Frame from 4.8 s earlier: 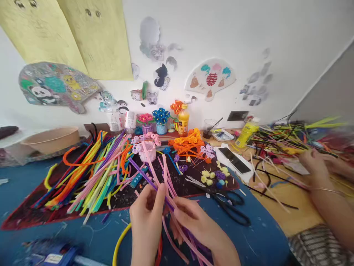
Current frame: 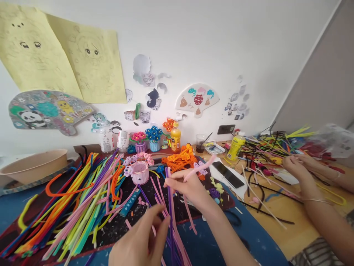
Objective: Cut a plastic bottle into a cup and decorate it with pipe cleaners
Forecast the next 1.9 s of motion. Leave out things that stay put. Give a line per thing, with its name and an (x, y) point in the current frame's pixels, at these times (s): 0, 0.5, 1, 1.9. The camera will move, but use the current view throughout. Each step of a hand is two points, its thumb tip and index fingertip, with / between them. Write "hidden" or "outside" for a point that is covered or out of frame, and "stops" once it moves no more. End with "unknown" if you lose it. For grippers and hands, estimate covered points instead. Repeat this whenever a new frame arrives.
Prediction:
bunch of pink and purple pipe cleaners: (171, 203) (167, 206) (171, 203) (169, 211)
right hand: (163, 182)/(165, 190) (160, 190)/(166, 201) (166, 186)/(163, 192) (162, 199)/(163, 205)

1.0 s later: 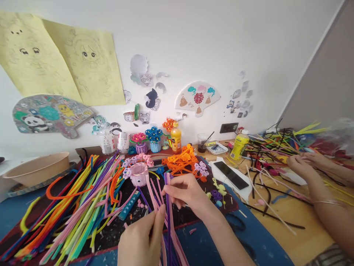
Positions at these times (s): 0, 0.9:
bunch of pink and purple pipe cleaners: (169, 207) (166, 216)
left hand: (162, 213)/(154, 241) (173, 223)/(156, 250)
right hand: (162, 190)/(160, 196) (157, 205)/(159, 210)

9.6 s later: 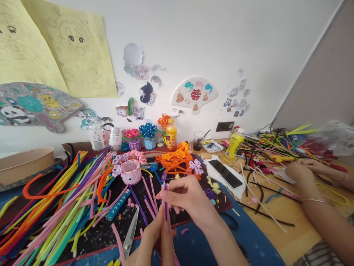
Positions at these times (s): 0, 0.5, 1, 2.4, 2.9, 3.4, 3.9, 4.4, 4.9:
bunch of pink and purple pipe cleaners: (166, 214) (165, 214) (166, 226) (135, 230) (131, 216) (134, 204) (136, 201) (161, 188) (227, 201)
right hand: (157, 197)/(157, 202) (156, 198)/(156, 201) (155, 209)/(158, 211) (121, 243)/(129, 245) (135, 244)/(137, 252) (146, 213)/(144, 231) (152, 210)/(148, 229) (170, 203)/(165, 216) (230, 219)/(220, 224)

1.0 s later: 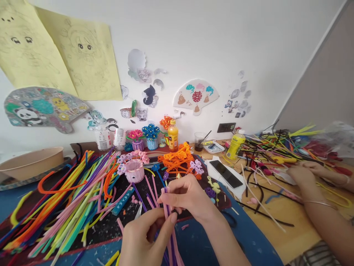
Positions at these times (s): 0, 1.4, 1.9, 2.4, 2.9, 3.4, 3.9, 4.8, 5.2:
bunch of pink and purple pipe cleaners: (168, 218) (141, 218) (137, 208) (140, 198) (141, 196) (163, 185) (224, 198) (166, 216) (163, 208)
right hand: (158, 203)/(161, 205) (131, 226)/(136, 231) (141, 231)/(142, 239) (150, 207)/(148, 223) (155, 204)/(152, 221) (172, 198)/(167, 211) (226, 213)/(217, 218) (175, 226)/(165, 245) (169, 218)/(163, 237)

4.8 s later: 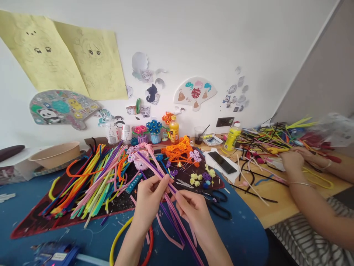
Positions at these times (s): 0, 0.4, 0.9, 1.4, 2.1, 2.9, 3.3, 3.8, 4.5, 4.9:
bunch of pink and purple pipe cleaners: (169, 185) (166, 180) (157, 181) (159, 180) (171, 196) (202, 180) (211, 185) (194, 183) (179, 186) (186, 184)
curved pink pipe cleaner: (166, 233) (166, 233) (166, 233) (166, 233) (166, 233) (166, 233) (166, 233) (160, 244) (160, 179) (158, 219)
left hand: (172, 175)/(173, 185) (169, 169)/(170, 180) (152, 166)/(151, 173) (135, 167)/(136, 175) (140, 176)/(135, 178) (148, 191)/(149, 197) (159, 195)/(157, 205) (154, 205)/(156, 214) (150, 168)/(149, 176) (145, 178)/(144, 175)
right hand: (175, 190)/(169, 204) (171, 186)/(166, 201) (168, 183)/(167, 199) (170, 184)/(170, 199) (184, 201)/(182, 218) (208, 189)/(202, 196) (215, 192)/(209, 199) (196, 189)/(191, 197) (179, 191)/(176, 202) (185, 189)/(182, 198)

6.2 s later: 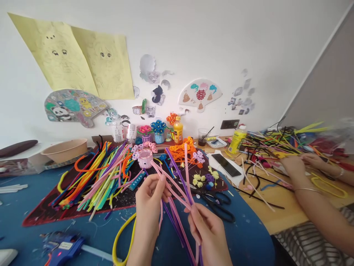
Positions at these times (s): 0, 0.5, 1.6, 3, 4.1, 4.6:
bunch of pink and purple pipe cleaners: (188, 201) (186, 194) (176, 191) stops
short pink pipe cleaner: (170, 188) (170, 182) (166, 179) (167, 178) (168, 180) (169, 181)
left hand: (168, 175)/(166, 181) (167, 171)/(165, 176) (164, 168)/(163, 177) (168, 167)/(166, 182) (169, 169)/(167, 186) (171, 171)/(170, 182)
right hand: (192, 201)/(187, 223) (189, 196)/(181, 212) (180, 195)/(175, 209) (180, 191)/(175, 206) (179, 194)/(176, 208) (180, 194)/(175, 208)

